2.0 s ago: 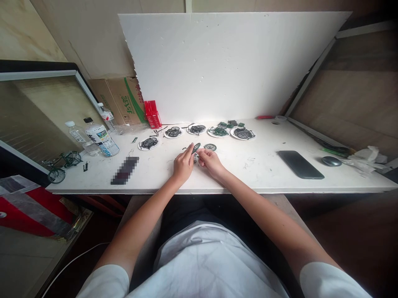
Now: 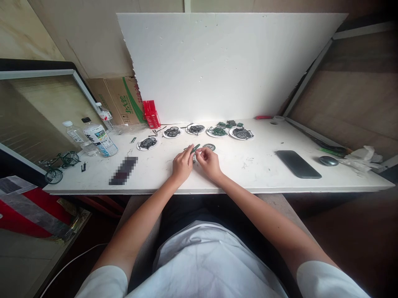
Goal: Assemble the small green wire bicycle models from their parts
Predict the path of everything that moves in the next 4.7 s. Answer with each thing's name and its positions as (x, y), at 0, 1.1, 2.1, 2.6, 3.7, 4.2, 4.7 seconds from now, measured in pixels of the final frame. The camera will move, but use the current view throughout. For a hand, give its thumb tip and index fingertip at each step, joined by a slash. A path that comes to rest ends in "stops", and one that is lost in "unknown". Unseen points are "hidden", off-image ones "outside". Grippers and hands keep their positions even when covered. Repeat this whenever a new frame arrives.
partly assembled green bicycle frame with one wheel: (195, 151) (194, 151) (182, 146) (182, 147) (183, 149) (185, 149) (187, 147)
left hand: (193, 154)/(195, 145) (192, 154)/(194, 145) (180, 144)/(177, 140) (186, 145)/(184, 144) (182, 147)/(182, 145) (187, 149)/(184, 144) (192, 152)/(191, 150)
right hand: (196, 152)/(197, 154) (195, 150)/(196, 155) (196, 151)/(197, 145) (193, 158)/(192, 148) (193, 166)/(185, 164) (195, 157)/(197, 157) (199, 150)/(198, 147)

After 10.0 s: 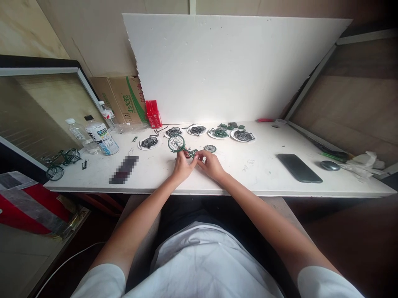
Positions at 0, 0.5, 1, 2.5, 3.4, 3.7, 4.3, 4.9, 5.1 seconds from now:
left hand: (197, 157)/(188, 153) (196, 157)/(189, 152) (197, 159)/(194, 147) (178, 147)/(175, 144) (177, 149)/(173, 147) (179, 151)/(175, 148) (176, 152)/(171, 148) (174, 154)/(172, 150) (175, 155)/(172, 152)
right hand: (197, 160)/(195, 157) (197, 160)/(195, 153) (197, 160)/(193, 153) (213, 149)/(204, 146) (214, 151)/(212, 151) (211, 153)/(211, 153) (213, 150)/(213, 147) (212, 150)/(213, 153) (212, 150)/(213, 153)

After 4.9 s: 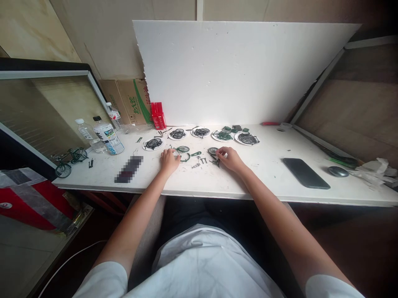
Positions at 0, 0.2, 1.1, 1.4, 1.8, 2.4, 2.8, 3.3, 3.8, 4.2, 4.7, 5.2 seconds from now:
small green wire bicycle part: (216, 163) (216, 163) (215, 162) (215, 163) (217, 161) (218, 159) (217, 159) (215, 157) stops
right hand: (216, 153)/(216, 155) (216, 153)/(217, 155) (223, 161)/(216, 163) (222, 161)/(218, 164) (213, 162)/(216, 162) (212, 163)/(215, 163) (211, 164)/(214, 164) (215, 152)/(217, 155) (220, 147)/(220, 149) (220, 146)/(219, 148) (216, 153)/(215, 152) (216, 147)/(218, 150)

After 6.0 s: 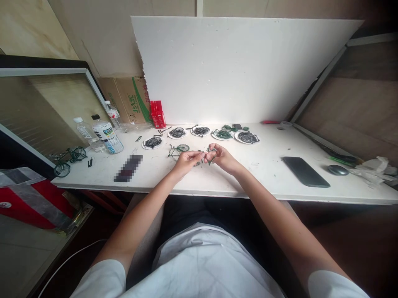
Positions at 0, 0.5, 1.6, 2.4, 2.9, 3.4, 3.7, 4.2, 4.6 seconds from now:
left hand: (205, 154)/(206, 156) (198, 152)/(197, 154) (198, 154)/(197, 156) (198, 155)/(197, 156) (199, 155)/(197, 156) (198, 157)/(195, 155) (198, 157)/(194, 155) (200, 156)/(196, 157) (199, 155)/(198, 157)
right hand: (207, 160)/(211, 150) (212, 159)/(215, 162) (215, 162)/(214, 163) (215, 161)/(214, 161) (214, 161)/(213, 161) (214, 161)/(212, 161) (213, 161)/(213, 161) (214, 161)/(212, 161) (216, 158)/(216, 160)

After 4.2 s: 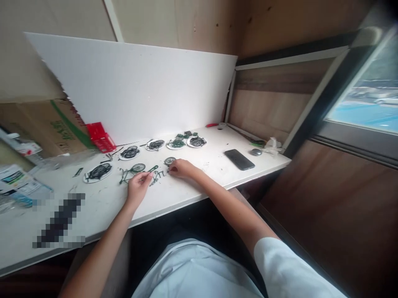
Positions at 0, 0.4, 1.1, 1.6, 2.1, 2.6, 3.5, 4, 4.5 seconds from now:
right hand: (171, 173)/(170, 174) (172, 169)/(172, 171) (173, 170)/(170, 172) (171, 171)/(173, 171) (173, 171)/(173, 172) (170, 168)/(170, 170) (153, 171)/(157, 173) (153, 173)/(156, 175) (152, 174)/(156, 176)

